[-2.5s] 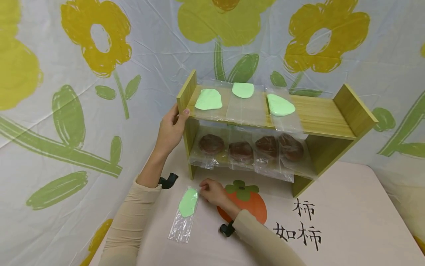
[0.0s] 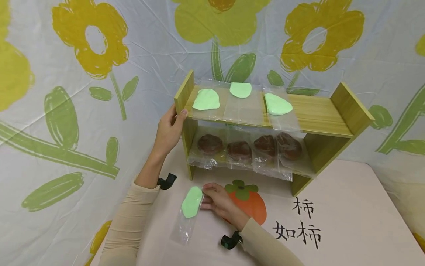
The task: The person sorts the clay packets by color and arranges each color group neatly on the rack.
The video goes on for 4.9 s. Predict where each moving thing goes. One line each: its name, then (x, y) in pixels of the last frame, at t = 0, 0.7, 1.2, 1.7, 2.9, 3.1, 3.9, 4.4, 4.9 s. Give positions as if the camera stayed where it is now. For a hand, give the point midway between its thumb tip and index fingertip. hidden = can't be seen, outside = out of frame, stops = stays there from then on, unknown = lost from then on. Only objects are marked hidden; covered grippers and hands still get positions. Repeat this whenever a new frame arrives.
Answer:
green clay in clear packet: (189, 211) (208, 207) (229, 201) (264, 183) (321, 104) (331, 89) (311, 111) stops
right hand: (203, 191) (225, 189) (249, 186) (290, 168) unknown

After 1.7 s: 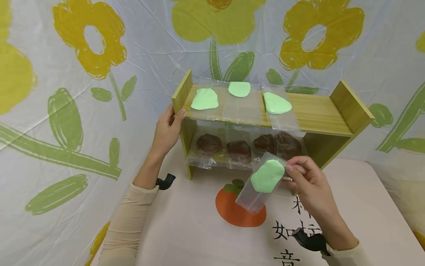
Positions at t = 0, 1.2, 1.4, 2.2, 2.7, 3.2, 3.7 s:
green clay in clear packet: (263, 183) (319, 104) (330, 88) (310, 110) stops

